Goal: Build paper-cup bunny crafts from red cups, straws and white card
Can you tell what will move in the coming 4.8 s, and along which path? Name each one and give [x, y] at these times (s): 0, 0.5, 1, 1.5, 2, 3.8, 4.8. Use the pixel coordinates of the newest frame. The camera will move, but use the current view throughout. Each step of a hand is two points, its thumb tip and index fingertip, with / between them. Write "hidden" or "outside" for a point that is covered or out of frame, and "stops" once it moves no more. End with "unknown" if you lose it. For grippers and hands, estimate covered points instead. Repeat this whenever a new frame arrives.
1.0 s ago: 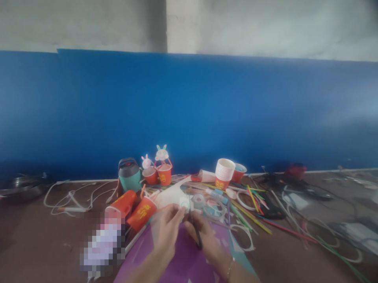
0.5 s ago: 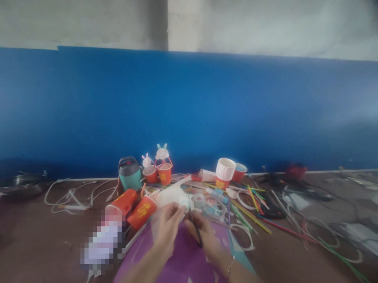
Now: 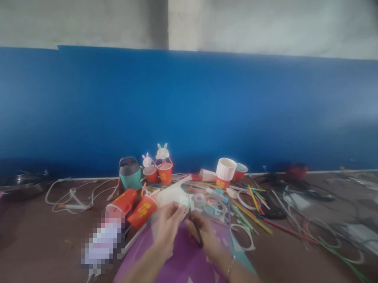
left hand: [186, 204]/[182, 214] [188, 207]/[188, 209] [189, 208]/[189, 212] [188, 208]/[189, 211] stops

